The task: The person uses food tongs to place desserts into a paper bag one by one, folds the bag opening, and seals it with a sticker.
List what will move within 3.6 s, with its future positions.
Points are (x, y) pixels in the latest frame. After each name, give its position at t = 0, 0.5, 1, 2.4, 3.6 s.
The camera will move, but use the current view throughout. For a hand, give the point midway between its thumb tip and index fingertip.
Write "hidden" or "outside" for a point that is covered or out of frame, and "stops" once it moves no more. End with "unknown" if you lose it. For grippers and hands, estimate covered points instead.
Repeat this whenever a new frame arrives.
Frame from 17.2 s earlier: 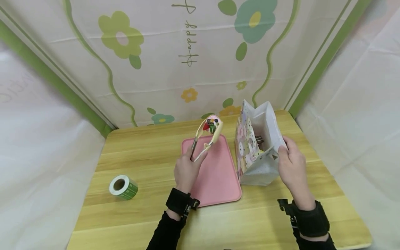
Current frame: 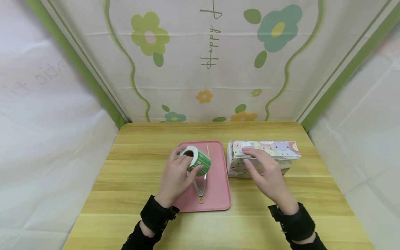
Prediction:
roll of green stickers: (196, 160) (209, 165) (214, 164) (213, 166) (156, 164)
rectangular sticker: hidden hidden hidden (231, 164) (248, 169)
left hand: (197, 168) (212, 173) (217, 172) (215, 173) (158, 168)
right hand: (246, 158) (222, 165) (221, 165) (236, 161) (257, 159)

